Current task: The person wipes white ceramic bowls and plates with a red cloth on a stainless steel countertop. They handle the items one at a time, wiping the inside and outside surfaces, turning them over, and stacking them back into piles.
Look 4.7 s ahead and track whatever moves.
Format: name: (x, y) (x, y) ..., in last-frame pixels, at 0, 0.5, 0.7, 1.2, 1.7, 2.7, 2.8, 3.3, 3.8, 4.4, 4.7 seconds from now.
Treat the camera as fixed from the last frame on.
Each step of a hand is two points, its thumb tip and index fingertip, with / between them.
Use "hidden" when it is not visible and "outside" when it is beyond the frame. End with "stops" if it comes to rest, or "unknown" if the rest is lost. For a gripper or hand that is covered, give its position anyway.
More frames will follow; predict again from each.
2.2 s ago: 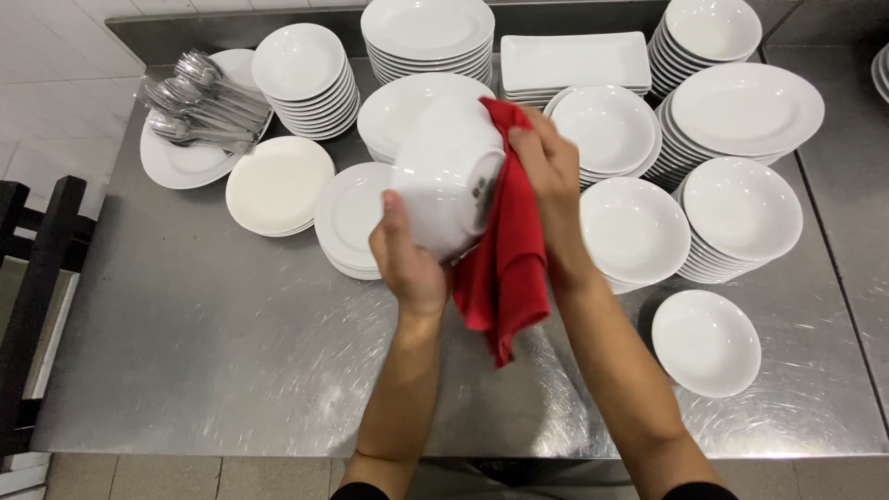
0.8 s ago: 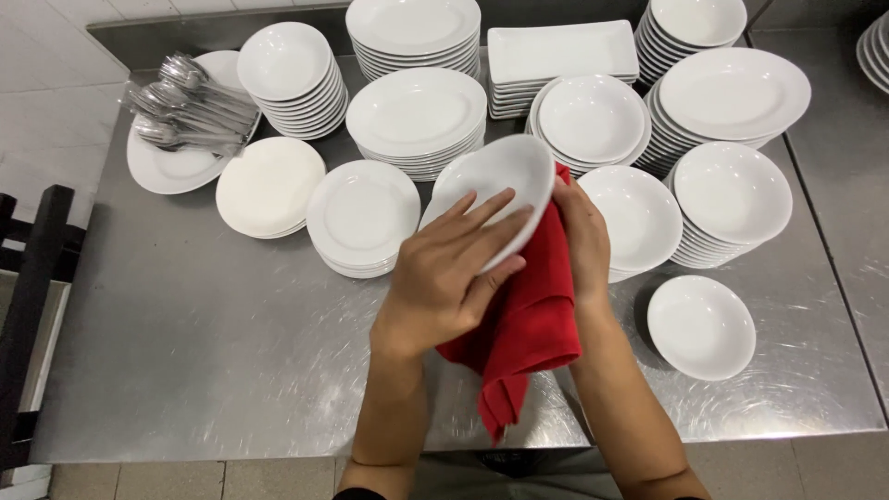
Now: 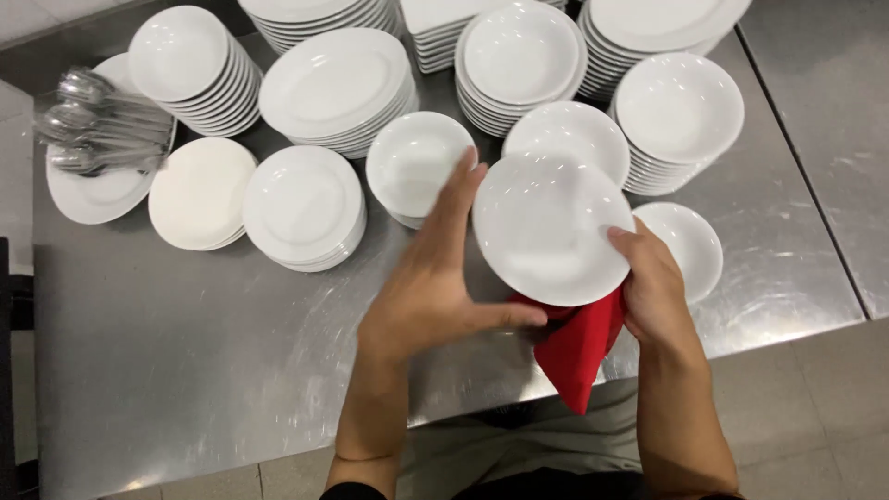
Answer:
red cloth: (579, 340) (691, 370) (698, 358) (691, 354) (698, 347) (749, 346) (729, 359) (504, 307) (477, 290) (479, 292) (479, 297)
white ceramic bowl: (551, 229) (686, 255) (692, 251) (671, 248) stops
left hand: (541, 326)/(481, 165) (687, 334)/(626, 202) (687, 321)/(638, 206) (664, 311)/(621, 213) (659, 308)/(615, 213) (651, 313)/(617, 233) (615, 308)/(603, 261) (391, 211)/(368, 190) (390, 191)/(365, 165) (385, 193)/(355, 163) (344, 198)/(359, 172)
right hand: (613, 232)/(591, 211) (753, 265)/(755, 233) (752, 255)/(758, 230) (725, 262)/(726, 242) (721, 259)/(726, 244) (760, 262)/(765, 236) (720, 276)/(715, 250) (444, 215)/(472, 188) (438, 200)/(487, 148) (444, 200)/(478, 153) (461, 204)/(486, 160)

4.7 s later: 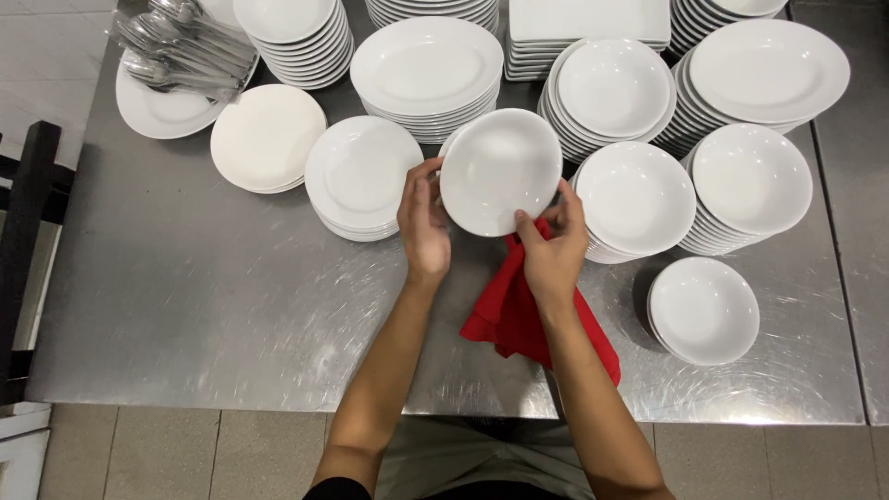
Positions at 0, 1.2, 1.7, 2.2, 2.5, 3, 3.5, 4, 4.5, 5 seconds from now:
red cloth: (517, 308) (555, 176) (486, 194) (493, 240) (483, 229) (501, 247) (456, 246) (485, 236) (475, 240) (504, 245)
white ceramic bowl: (500, 171) (475, 131) (493, 125) (482, 138) (479, 135) (466, 143) (481, 126) (459, 144) (484, 134) (474, 153)
left hand: (418, 180)/(438, 160) (408, 111)/(453, 89) (442, 120)/(470, 81) (421, 115)/(465, 83) (428, 121)/(465, 71) (425, 126)/(458, 71) (444, 122)/(479, 74) (413, 119)/(451, 74) (440, 115)/(477, 78) (431, 119)/(471, 75)
right hand: (523, 215)/(560, 180) (612, 98)/(623, 129) (465, 187)/(478, 159) (506, 223)/(454, 185) (489, 201)/(453, 164) (504, 192)/(474, 157) (489, 201)/(453, 140) (503, 187)/(474, 143) (500, 198)/(450, 161) (521, 188)/(485, 161)

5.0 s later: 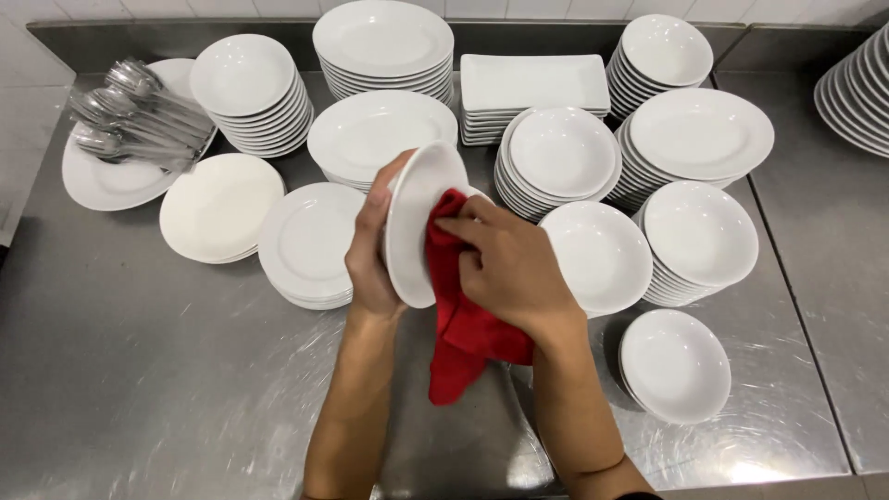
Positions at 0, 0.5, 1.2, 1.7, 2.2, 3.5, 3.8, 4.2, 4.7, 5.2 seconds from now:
red cloth: (461, 312) (438, 303) (467, 352) (439, 288) (462, 355) (502, 286) (504, 265) (459, 281) (415, 264) (441, 291)
white ceramic bowl: (424, 222) (429, 223) (414, 225) (432, 231) (407, 223) (453, 197) (439, 197) (384, 188) (375, 188) (381, 194)
left hand: (376, 192)/(416, 148) (393, 193)/(438, 157) (365, 205)/(404, 143) (410, 208)/(449, 156) (373, 215)/(401, 143) (378, 203)/(419, 180) (356, 188)/(389, 160) (300, 197)/(322, 159) (381, 213)/(382, 236) (347, 202)/(359, 222)
right hand: (475, 254)/(438, 228) (447, 246)/(405, 213) (449, 284)/(398, 272) (472, 227)/(435, 191) (446, 291)/(388, 273) (516, 173)/(526, 147) (542, 176)/(545, 150) (483, 205)/(493, 192) (416, 239)/(420, 191) (464, 204)/(466, 160)

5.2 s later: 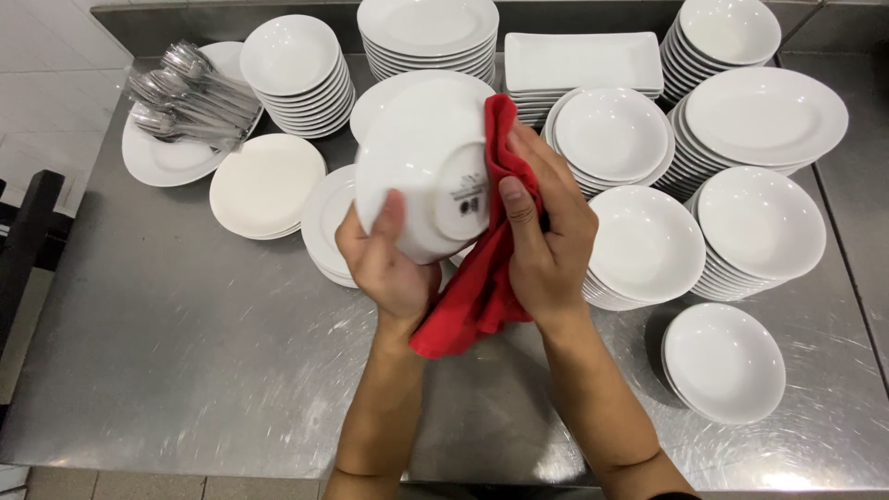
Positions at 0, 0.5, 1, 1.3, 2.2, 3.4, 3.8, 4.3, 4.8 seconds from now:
red cloth: (483, 271) (432, 253) (496, 266) (523, 264) (491, 235) (520, 202) (454, 277) (496, 246) (501, 229)
white ceramic bowl: (428, 169) (399, 160) (458, 180) (489, 184) (432, 182) (418, 173) (400, 171) (443, 185) (396, 160)
left hand: (394, 177)/(404, 198) (355, 171)/(345, 138) (468, 193)/(460, 203) (520, 218)/(499, 177) (441, 182)/(435, 177) (357, 148)/(402, 154) (355, 155)/(353, 150) (416, 176)/(434, 219) (325, 167)/(360, 140)
right hand: (510, 181)/(514, 136) (400, 251)/(404, 210) (535, 148)/(536, 114) (557, 137)/(552, 126) (481, 190)/(497, 112) (432, 239)/(427, 162) (436, 258)/(423, 214) (510, 175)/(501, 123) (420, 265)/(387, 220)

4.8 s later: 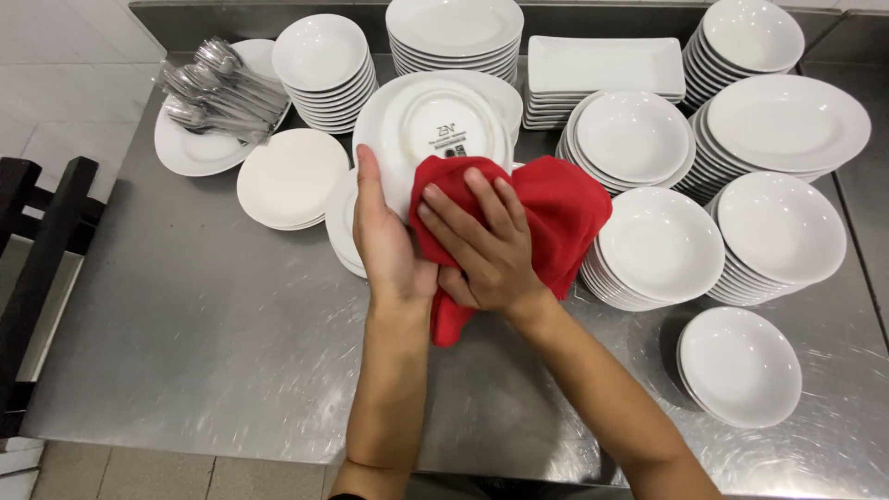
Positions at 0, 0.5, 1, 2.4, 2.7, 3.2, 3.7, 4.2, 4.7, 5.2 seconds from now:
red cloth: (528, 222) (504, 233) (539, 270) (513, 216) (489, 304) (554, 353) (751, 476) (784, 497) (775, 480) (796, 485)
white ceramic bowl: (432, 150) (491, 138) (515, 141) (477, 177) (467, 177) (491, 202) (712, 322) (753, 364) (739, 356) (739, 361)
left hand: (367, 153)/(398, 130) (490, 185)/(506, 170) (548, 217)/(564, 201) (416, 166)/(460, 113) (402, 183)/(438, 115) (422, 223)/(451, 137) (688, 371)/(642, 298) (700, 347)/(697, 310) (690, 339)/(680, 306) (690, 347)/(679, 306)
right hand: (447, 255)/(417, 209) (518, 157)/(545, 73) (559, 155)/(554, 134) (503, 169)/(495, 151) (466, 229)/(455, 226) (538, 279)/(524, 285) (775, 358)/(772, 311) (806, 393)/(822, 365) (800, 386)/(817, 361) (783, 387)/(818, 358)

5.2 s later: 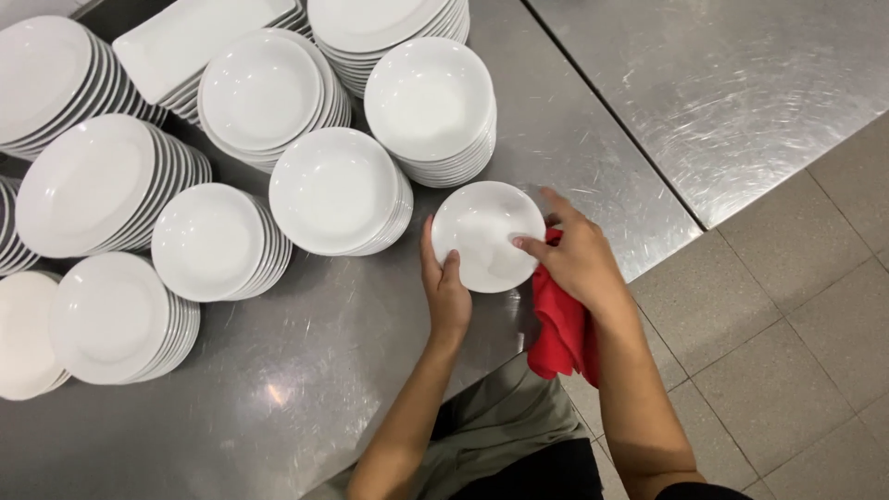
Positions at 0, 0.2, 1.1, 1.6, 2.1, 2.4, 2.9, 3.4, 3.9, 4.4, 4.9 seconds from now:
red cloth: (560, 317) (587, 323) (307, 354) (296, 359) (273, 382) (239, 368) (121, 292) (80, 409) (126, 331) (120, 369) (228, 374)
white ceramic bowl: (207, 242) (207, 242) (206, 245) (192, 256) (144, 288) (87, 279) (122, 261) (51, 297) (76, 287) (36, 298) (51, 296)
left hand: (447, 250)/(426, 216) (452, 261)/(421, 236) (210, 273)/(155, 258) (137, 296)/(139, 267) (72, 329)/(55, 289) (55, 303)/(81, 246) (39, 275)/(87, 233) outside outside outside outside
right hand: (512, 244)/(539, 192) (573, 236)/(593, 204) (211, 288)/(256, 223) (214, 301)/(252, 227) (189, 332)/(194, 248) (133, 328)/(147, 258) (138, 253)/(84, 226) (49, 409)/outside (98, 279)/(3, 271) (68, 303)/outside (155, 344)/(117, 343)

